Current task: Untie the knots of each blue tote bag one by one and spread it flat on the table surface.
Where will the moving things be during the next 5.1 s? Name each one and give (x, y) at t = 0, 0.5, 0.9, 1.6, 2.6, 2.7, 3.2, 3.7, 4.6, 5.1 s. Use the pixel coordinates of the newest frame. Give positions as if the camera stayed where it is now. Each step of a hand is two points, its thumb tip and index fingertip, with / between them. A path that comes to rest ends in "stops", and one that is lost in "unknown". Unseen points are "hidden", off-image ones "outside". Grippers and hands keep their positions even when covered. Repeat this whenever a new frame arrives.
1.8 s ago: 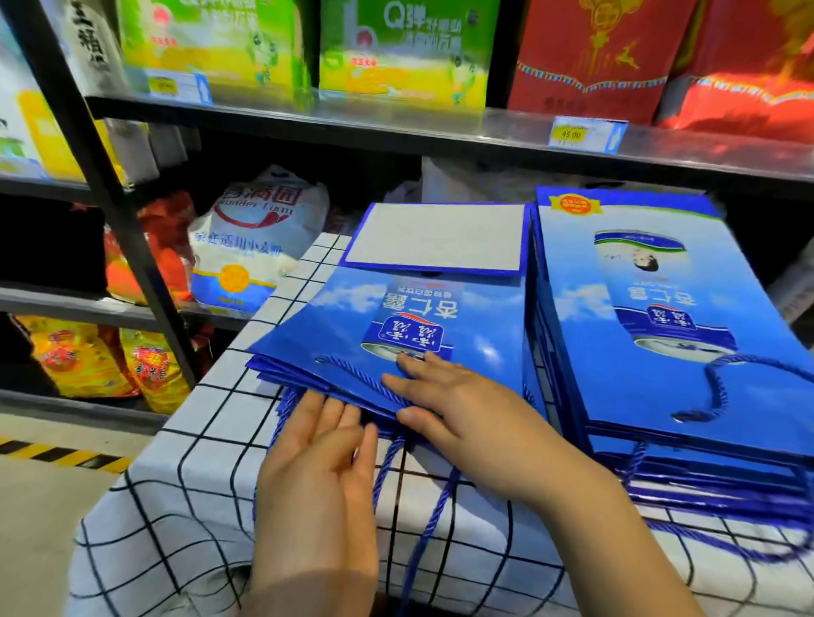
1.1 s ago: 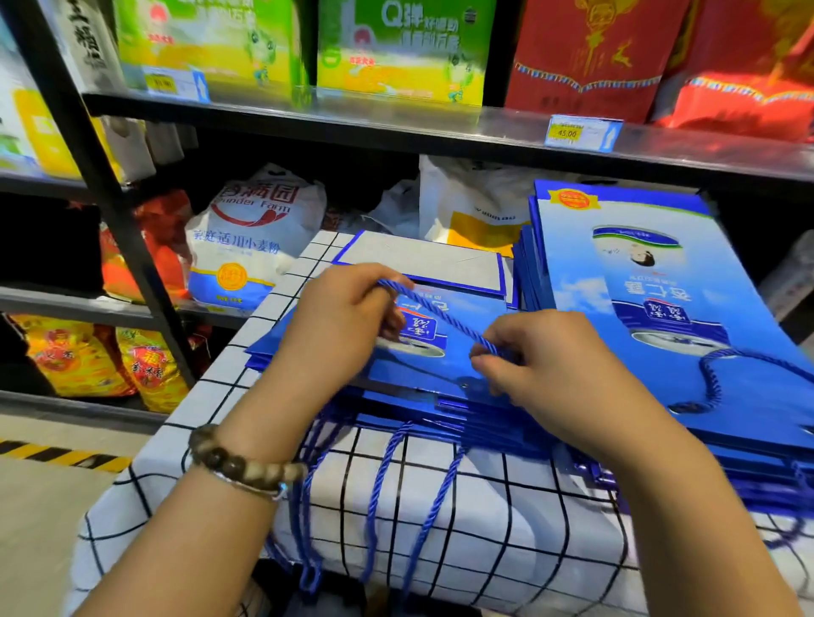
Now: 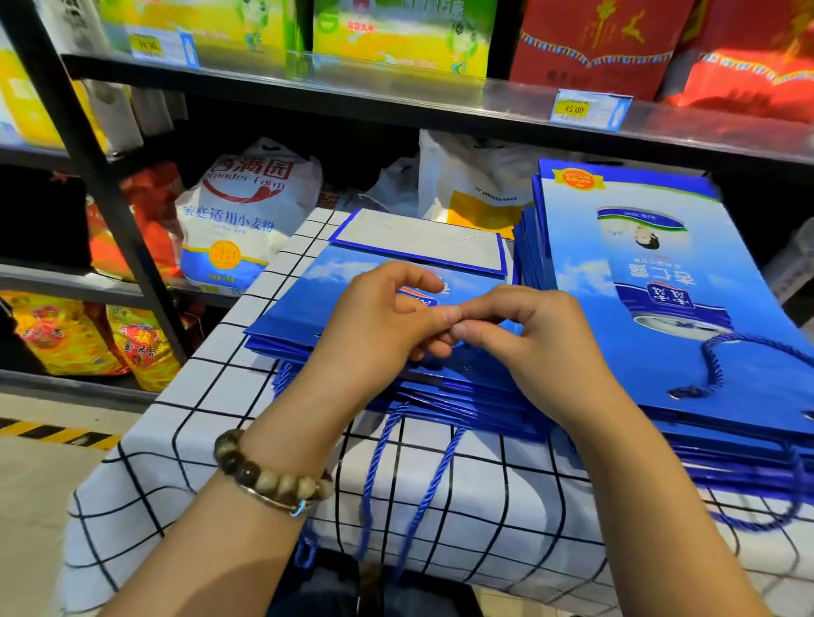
blue paper tote bag with rope handles: (407, 295) (400, 297) (401, 295) (405, 298) (403, 294) (405, 295) (412, 294) (421, 294) (403, 295) (534, 104)
left hand: (458, 305)/(448, 286) (411, 381)/(419, 377) (413, 379)/(420, 374) (397, 359)/(419, 345) (477, 370)/(437, 389) (470, 390)/(432, 395) (435, 400)/(436, 397) (458, 337)/(434, 333) (320, 280)/(269, 293) (380, 136)/(335, 195)
right hand: (452, 323)/(442, 322) (480, 345)/(478, 360) (478, 349)/(478, 364) (468, 346)/(455, 363) (470, 358)/(460, 368) (470, 359)/(458, 365) (469, 358)/(456, 357) (472, 400)/(484, 401) (470, 333)/(485, 303) (642, 149)/(649, 106)

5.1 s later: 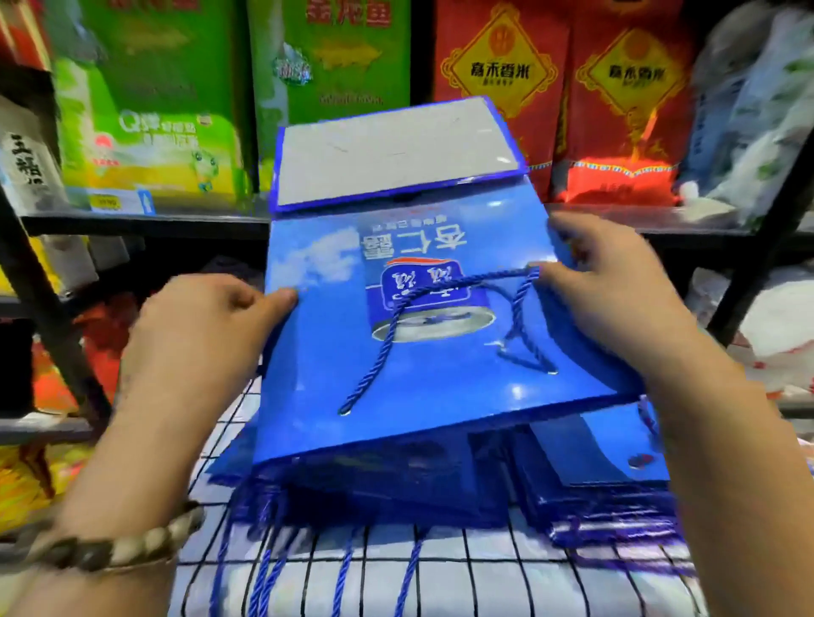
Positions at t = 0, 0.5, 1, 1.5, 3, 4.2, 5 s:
blue paper tote bag with rope handles: (417, 261) (608, 356) (586, 355) (574, 366) (587, 362) stops
blue paper tote bag with rope handles: (375, 464) (375, 464) (375, 464) (375, 464) (341, 425) (335, 423) (332, 428)
left hand: (310, 283)/(278, 330) (529, 364)/(484, 371) (583, 387)/(551, 335) (578, 381)/(543, 346) (340, 426)/(360, 394) (385, 439)/(396, 376) (364, 548)/(374, 470)
right hand: (517, 266)/(517, 233) (702, 381)/(685, 342) (582, 364)/(582, 335) (572, 381)/(578, 347) (367, 488)/(367, 499) (380, 442)/(363, 416) (391, 478)/(395, 493)

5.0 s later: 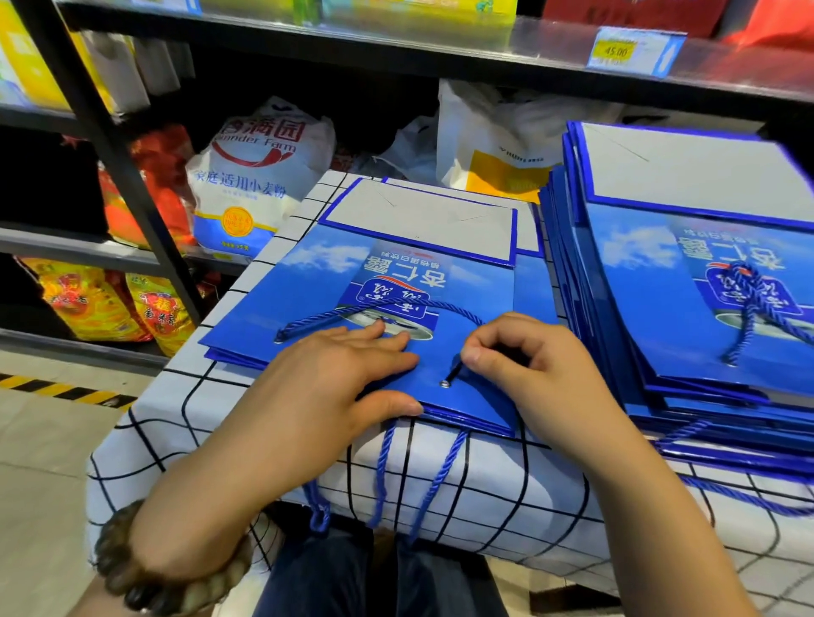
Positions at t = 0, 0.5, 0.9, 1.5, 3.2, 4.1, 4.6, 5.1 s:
blue paper tote bag with rope handles: (398, 280) (399, 277) (399, 277) (402, 277) (409, 272) (361, 244) (408, 257) (427, 248)
left hand: (425, 408)/(434, 338) (426, 357)/(410, 358) (429, 325)/(397, 338) (464, 387)/(437, 394) (457, 345)/(464, 310) (306, 308)/(310, 286) (442, 375)/(456, 391) (495, 407)/(462, 406)
right hand: (454, 348)/(459, 363) (444, 344)/(451, 361) (462, 376)/(431, 378) (471, 342)/(439, 329) (512, 330)/(512, 331) (400, 351)/(397, 300) (468, 335)/(488, 304) (555, 285)/(530, 239)

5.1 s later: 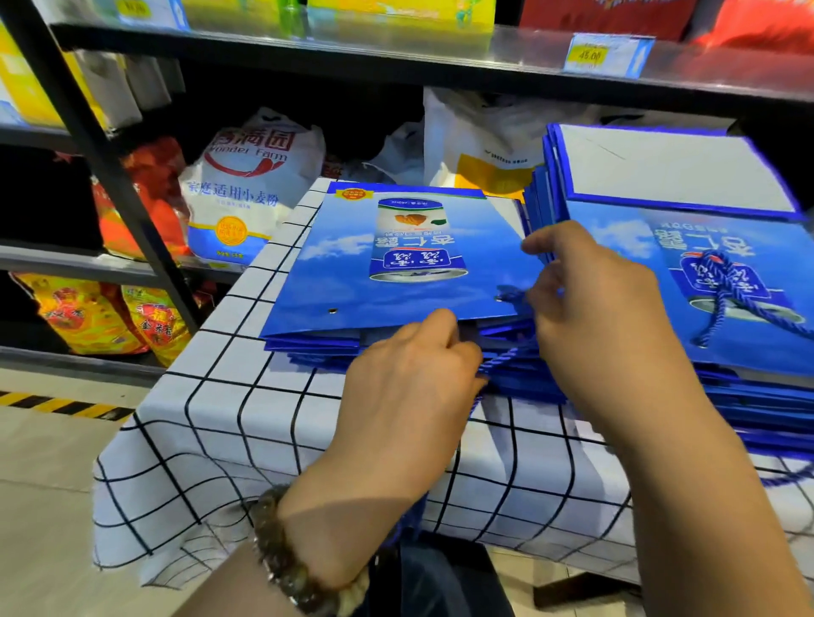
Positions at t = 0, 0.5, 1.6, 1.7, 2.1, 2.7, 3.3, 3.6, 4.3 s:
blue paper tote bag with rope handles: (415, 248) (409, 256) (409, 265) (410, 265) (406, 267) (405, 264) (394, 262) (399, 263) (396, 249)
left hand: (483, 394)/(452, 396) (529, 193)/(538, 252) (354, 308)/(345, 317) (364, 321)/(352, 331) (374, 320)/(364, 333) (371, 297)/(341, 330) (355, 276)/(359, 320) (366, 297)/(354, 319) (306, 254)/(307, 267)
right hand: (533, 277)/(509, 235) (410, 352)/(443, 377) (393, 362)/(379, 336) (398, 366)/(384, 347) (408, 346)/(390, 340) (385, 330)/(373, 319) (357, 351)/(364, 331) (371, 358)/(377, 322) (403, 258)/(396, 257)

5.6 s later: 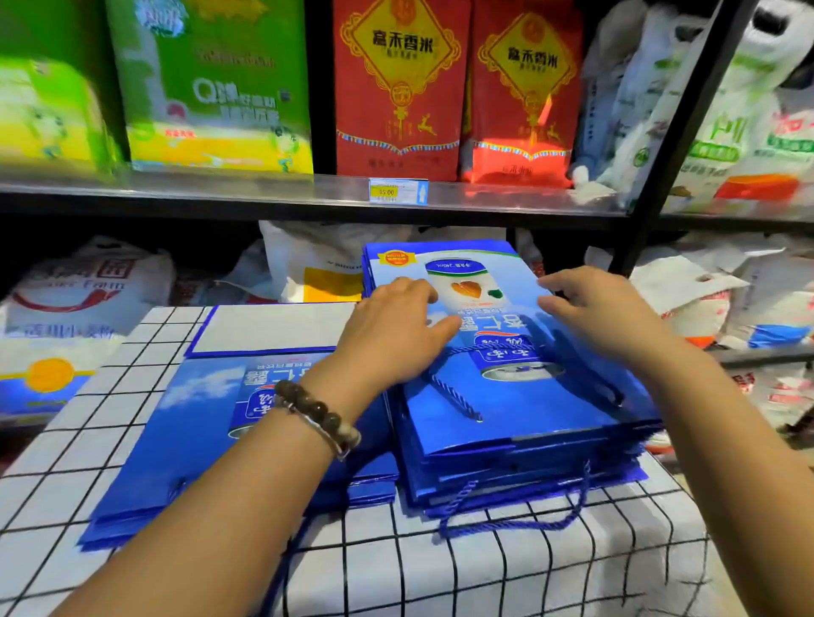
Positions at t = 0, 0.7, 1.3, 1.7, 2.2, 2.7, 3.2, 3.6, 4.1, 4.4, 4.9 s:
blue paper tote bag with rope handles: (493, 327) (475, 344) (485, 323) stops
blue paper tote bag with rope handles: (273, 384) (273, 384) (273, 384) (260, 411) (240, 424) (231, 416) (234, 412) (235, 422) (231, 425) (230, 425) (224, 427)
left hand: (455, 309)/(432, 296) (442, 347)/(424, 315) (231, 528)/(233, 447) (95, 533)/(117, 509) (207, 449)/(193, 393) (234, 488)/(213, 523) (297, 442)/(290, 431) (212, 569)/(239, 500) (206, 533)/(222, 517) (211, 521)/(219, 506) (283, 532)/(278, 562)
right hand: (539, 297)/(538, 280) (482, 358)/(498, 341) (233, 534)/(240, 464) (194, 556)/(212, 469) (149, 567)/(184, 596) (223, 388)/(213, 410) (272, 506)/(271, 505) (269, 492)/(280, 497) (269, 494)/(279, 513) (266, 509)/(283, 534) (278, 524)/(248, 532)

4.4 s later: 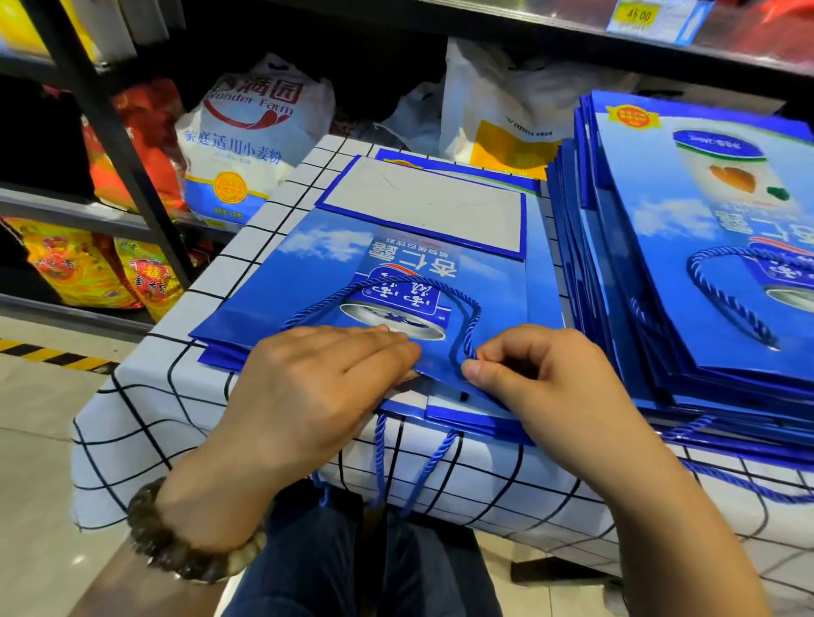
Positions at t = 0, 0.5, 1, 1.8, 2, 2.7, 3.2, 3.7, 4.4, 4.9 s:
blue paper tote bag with rope handles: (407, 268) (401, 270) (403, 268) (405, 265) (401, 265) (501, 78) (794, 233) (760, 242) (724, 250) (789, 231)
left hand: (414, 351)/(416, 340) (489, 388)/(463, 413) (452, 398)/(434, 403) (375, 246)/(353, 255) (308, 235)/(259, 250) (325, 74)/(272, 153) (671, 202)/(599, 219) (733, 261)/(697, 198) (709, 243)/(663, 246) (399, 299)/(439, 281)
right hand: (456, 360)/(471, 389) (466, 378)/(434, 374) (470, 372)/(457, 378) (476, 331)/(503, 391) (480, 294)/(508, 307) (663, 78)/(709, 83) outside (733, 237)/(742, 239) (702, 266)/(711, 232) (486, 246)/(467, 211)

